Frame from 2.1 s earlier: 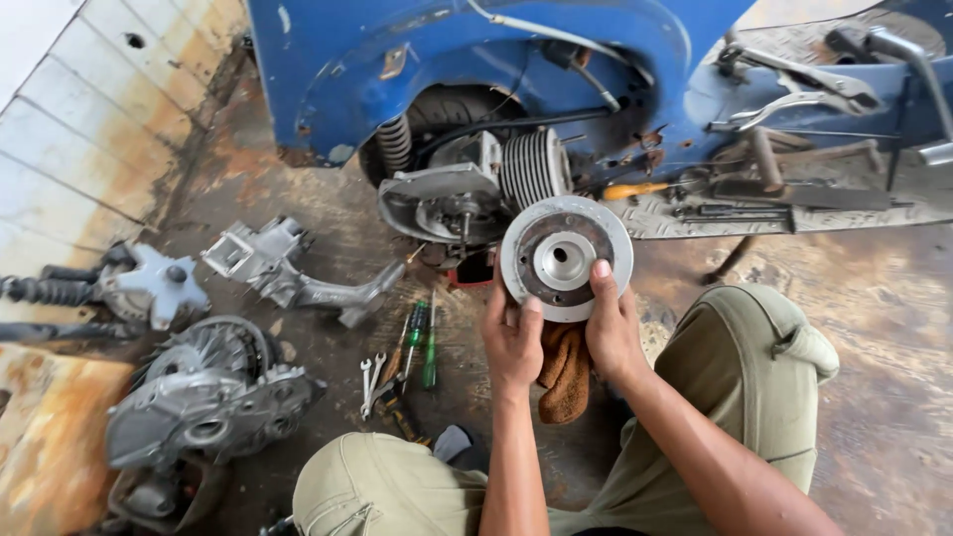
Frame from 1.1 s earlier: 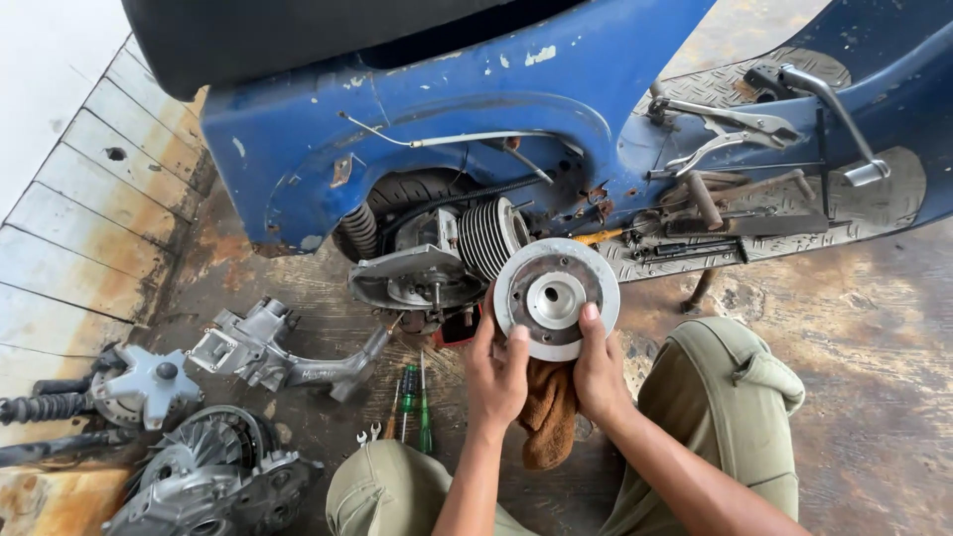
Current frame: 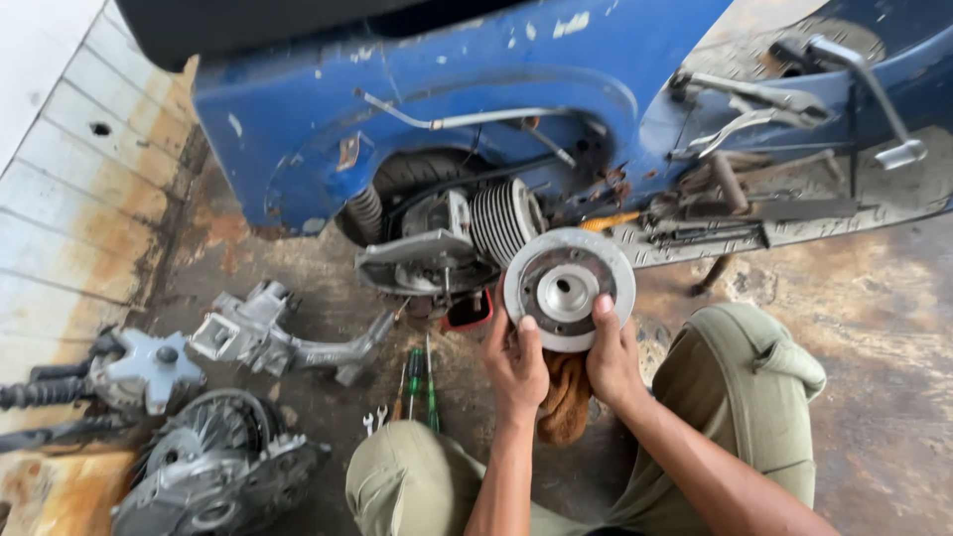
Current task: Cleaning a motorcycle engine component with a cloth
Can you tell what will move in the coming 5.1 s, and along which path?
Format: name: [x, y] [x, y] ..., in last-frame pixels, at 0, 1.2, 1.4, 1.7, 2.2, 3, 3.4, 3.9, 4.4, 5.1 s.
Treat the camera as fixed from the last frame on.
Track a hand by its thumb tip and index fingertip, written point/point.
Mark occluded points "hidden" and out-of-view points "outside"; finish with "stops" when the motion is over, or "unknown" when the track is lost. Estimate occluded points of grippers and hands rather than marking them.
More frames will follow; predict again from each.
round silver metal flywheel: [569, 290] [533, 323] [522, 332] [523, 326] [521, 330] [521, 335] [522, 338] stops
brown cleaning cloth: [563, 398] [561, 426] stops
left hand: [535, 319]/[512, 273] [517, 353]/[483, 327] [505, 365]/[487, 337] [512, 349]/[473, 337] [478, 356]/[469, 334] [470, 353]/[466, 335] [483, 360]/[466, 337] [481, 367]/[466, 335] [476, 369]/[470, 340] [430, 365]/[451, 356]
right hand: [602, 296]/[574, 295] [567, 309]/[549, 326] [543, 318]/[539, 322] [548, 314]/[550, 314] [546, 323]/[538, 320] [549, 324]/[535, 336] [549, 326]/[533, 340] [560, 327]/[535, 349] [551, 334]/[525, 354] [548, 330]/[530, 347]

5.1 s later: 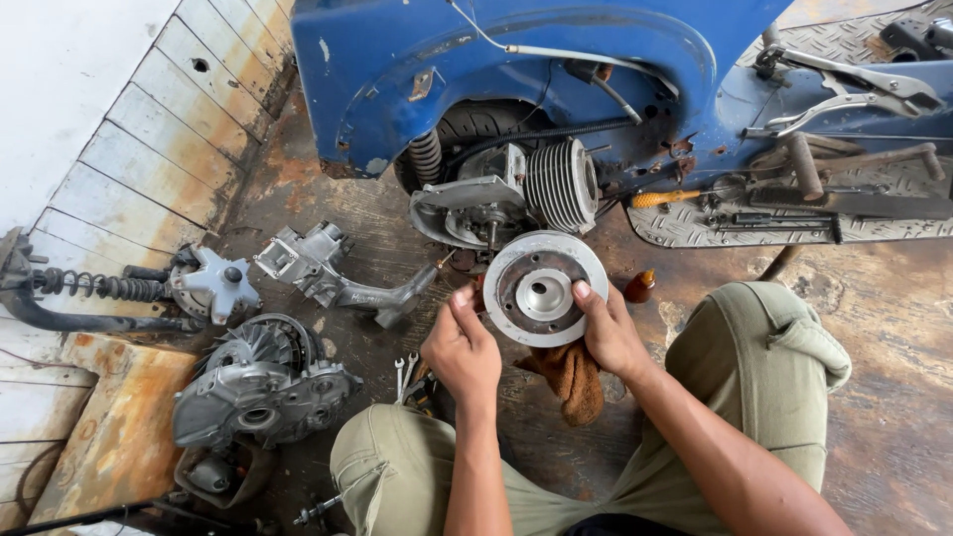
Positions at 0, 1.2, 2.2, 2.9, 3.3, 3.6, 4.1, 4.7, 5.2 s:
round silver metal flywheel: [545, 289] [550, 290] [544, 295] [551, 277] [552, 277] stops
left hand: [454, 295]/[475, 291] [504, 310]/[495, 265] [496, 304]/[502, 295] [542, 326]/[497, 264] [534, 318]/[500, 256] [530, 321]/[494, 261] [535, 326]/[491, 265] [518, 318]/[484, 266] [552, 327]/[491, 268]
right hand: [575, 277]/[555, 295] [581, 277]/[557, 294] [567, 277]/[552, 304] [583, 259]/[562, 286] [589, 259]/[567, 289] [594, 261]/[570, 289] [601, 256]/[573, 283] [596, 262]/[566, 289] [599, 261]/[564, 289]

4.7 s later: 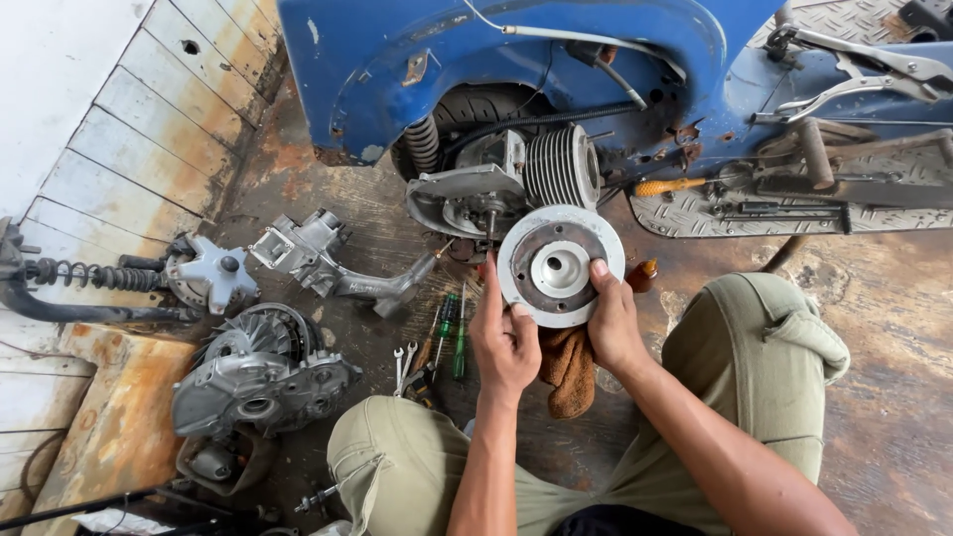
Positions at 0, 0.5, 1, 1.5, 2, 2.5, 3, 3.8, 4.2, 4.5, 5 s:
brown cleaning cloth: [567, 371] [571, 375] [567, 375] [565, 374] [567, 369] [571, 367] [564, 369] [567, 375] [560, 382] stops
left hand: [522, 312]/[487, 260] [556, 321]/[493, 262] [539, 316]/[493, 259] [530, 301]/[488, 256] [531, 311]/[510, 259] [542, 317]/[515, 262] [514, 296]/[495, 256] [557, 299]/[497, 253] [543, 299]/[493, 260] [521, 303]/[487, 267] [519, 297]/[487, 268]
right hand: [601, 254]/[570, 282] [604, 253]/[568, 282] [602, 254]/[569, 278] [600, 258]/[567, 269] [604, 257]/[571, 265] [611, 249]/[578, 257] [594, 253]/[570, 261] [592, 260]/[565, 263] [582, 266]/[562, 260] stops

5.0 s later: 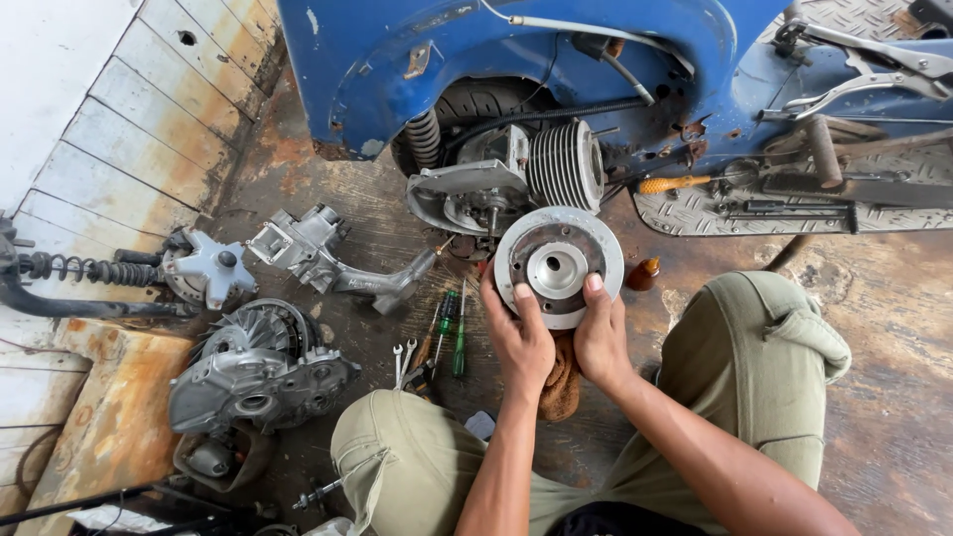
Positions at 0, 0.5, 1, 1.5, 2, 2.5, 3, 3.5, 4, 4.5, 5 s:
round silver metal flywheel: [558, 268] [559, 267] [562, 264] [568, 259] [562, 260] [568, 258] [575, 254] [574, 256] [574, 256] [575, 257] [567, 256]
brown cleaning cloth: [561, 380] [560, 379] [564, 376] [570, 372] stops
left hand: [529, 291]/[496, 261] [526, 288]/[499, 259] [538, 287]/[507, 259] [565, 293]/[521, 249] [560, 287]/[512, 242] [504, 290]/[507, 258] [527, 294]/[518, 258] [532, 294]/[527, 259] [538, 294]/[532, 253] [535, 296]/[531, 260] [571, 305]/[510, 249]
right hand: [586, 262]/[566, 259] [589, 263]/[566, 263] [592, 261]/[568, 263] [601, 254]/[575, 261] [594, 262]/[577, 256] [605, 261]/[581, 258] [608, 252]/[582, 256] stops

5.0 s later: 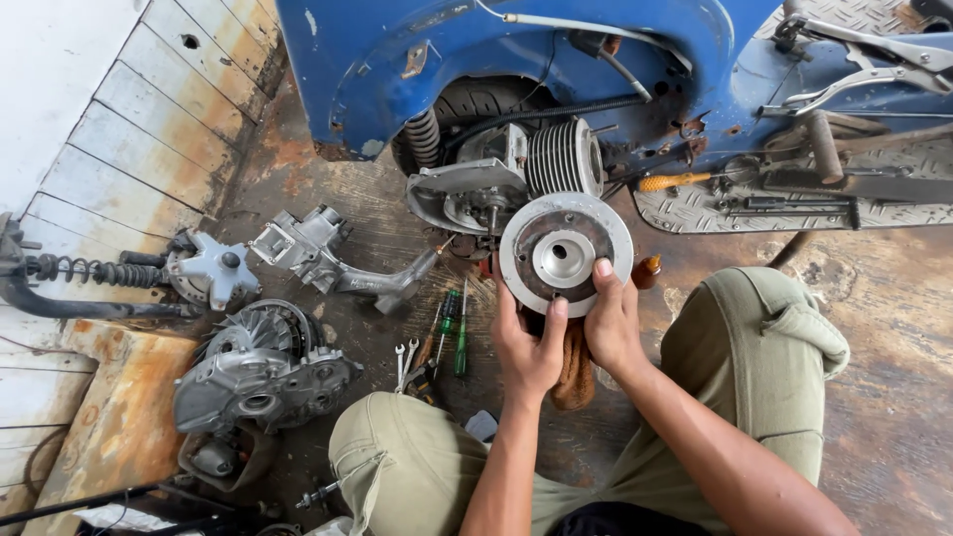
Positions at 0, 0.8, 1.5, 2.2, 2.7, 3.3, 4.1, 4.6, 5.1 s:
round silver metal flywheel: [566, 255] [560, 259] [567, 250] [570, 260] [553, 263] [491, 258] [496, 271] [485, 276] [480, 274]
brown cleaning cloth: [573, 366] [564, 363] [569, 351] [567, 357] [587, 359] [595, 310] [569, 298] [542, 315] [545, 298]
left hand: [569, 304]/[509, 248] [488, 290]/[498, 288] [523, 289]/[525, 291] [524, 295]/[511, 264] [474, 280]/[503, 244] [460, 273]/[473, 257] [474, 289]/[471, 257] [475, 299]/[458, 263] [466, 301]/[448, 261]
right hand: [601, 249]/[576, 254] [595, 258]/[573, 256] [600, 251]/[586, 240] [606, 263]/[583, 247] [573, 249]/[564, 258] [617, 265]/[606, 238] [551, 261]/[569, 251] [543, 286]/[534, 275] [537, 302]/[524, 294]

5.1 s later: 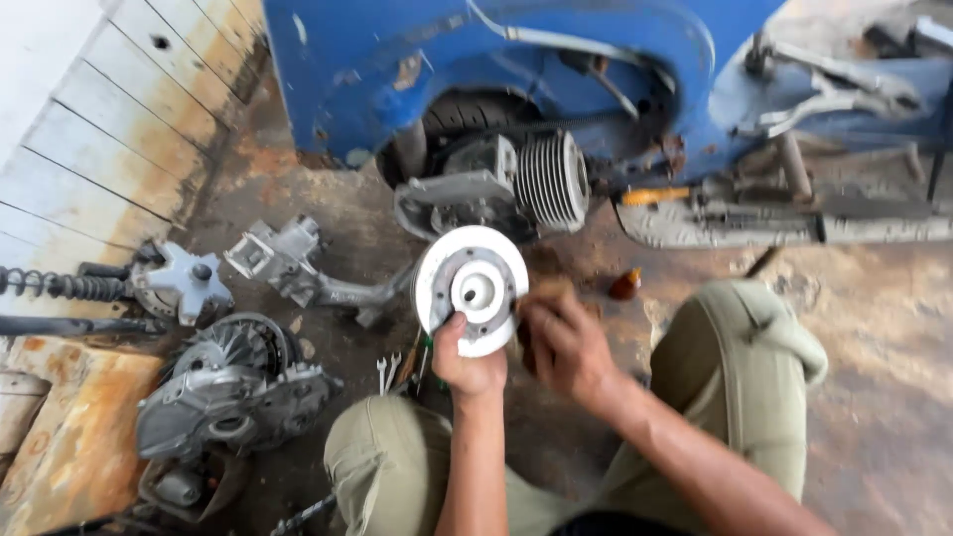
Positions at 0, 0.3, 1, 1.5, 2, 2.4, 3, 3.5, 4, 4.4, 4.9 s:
brown cleaning cloth: [541, 317] [539, 321] [530, 324] [531, 331] [546, 314] [529, 321] [536, 335] [541, 396] [543, 384] [542, 388] [536, 392]
left hand: [458, 318]/[440, 276] [460, 322]/[443, 278] [460, 324]/[439, 281] [462, 314]/[445, 279] [456, 319]/[442, 286] [454, 319]/[443, 283] [459, 326]/[441, 291] [452, 328]/[447, 286] [454, 333]/[447, 285] [445, 331]/[442, 282] [467, 343]/[444, 292]
right hand: [533, 321]/[519, 312] [532, 320]/[518, 308] [528, 314]/[514, 300] [532, 327]/[515, 315] [528, 340]/[508, 323] [521, 333]/[504, 321] [532, 315]/[523, 289] [502, 342]/[512, 320] [512, 321]/[521, 340] [523, 328]/[534, 347] [527, 331]/[537, 350]

